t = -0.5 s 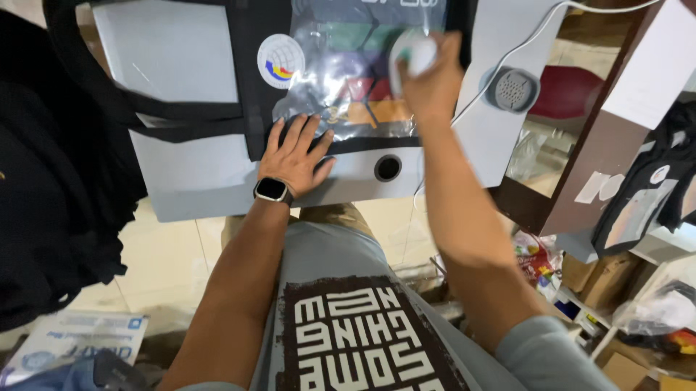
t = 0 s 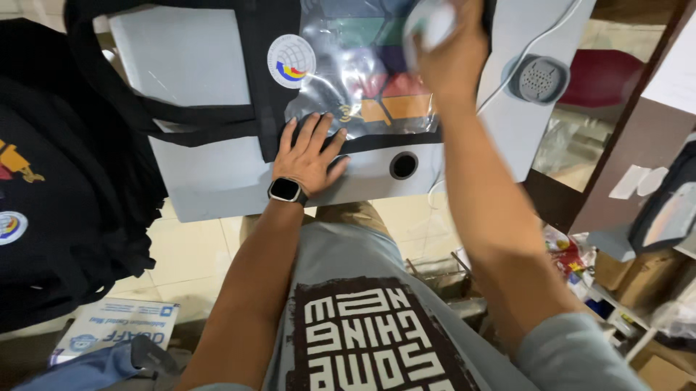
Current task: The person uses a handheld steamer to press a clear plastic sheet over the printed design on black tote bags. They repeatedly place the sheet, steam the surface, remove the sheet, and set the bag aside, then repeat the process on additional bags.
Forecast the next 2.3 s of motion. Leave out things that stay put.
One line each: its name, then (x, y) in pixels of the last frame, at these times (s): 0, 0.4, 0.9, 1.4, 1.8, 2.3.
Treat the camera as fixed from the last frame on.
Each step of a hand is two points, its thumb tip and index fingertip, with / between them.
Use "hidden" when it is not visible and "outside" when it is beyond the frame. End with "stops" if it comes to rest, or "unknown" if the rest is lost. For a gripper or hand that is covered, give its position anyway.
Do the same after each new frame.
white handheld steamer: (431, 28) (441, 91) (406, 90) (362, 113) (463, 56) (393, 9)
left hand: (350, 155)/(345, 132) (352, 154)/(346, 133) (352, 152)/(345, 131) (348, 159)/(345, 134) (350, 160)/(346, 135) (349, 169)/(347, 134)
right hand: (411, 38)/(443, 14) (426, 89)/(452, 75) (397, 92)/(414, 71) (358, 122)/(375, 99) (449, 60)/(481, 38) (379, 24)/outside

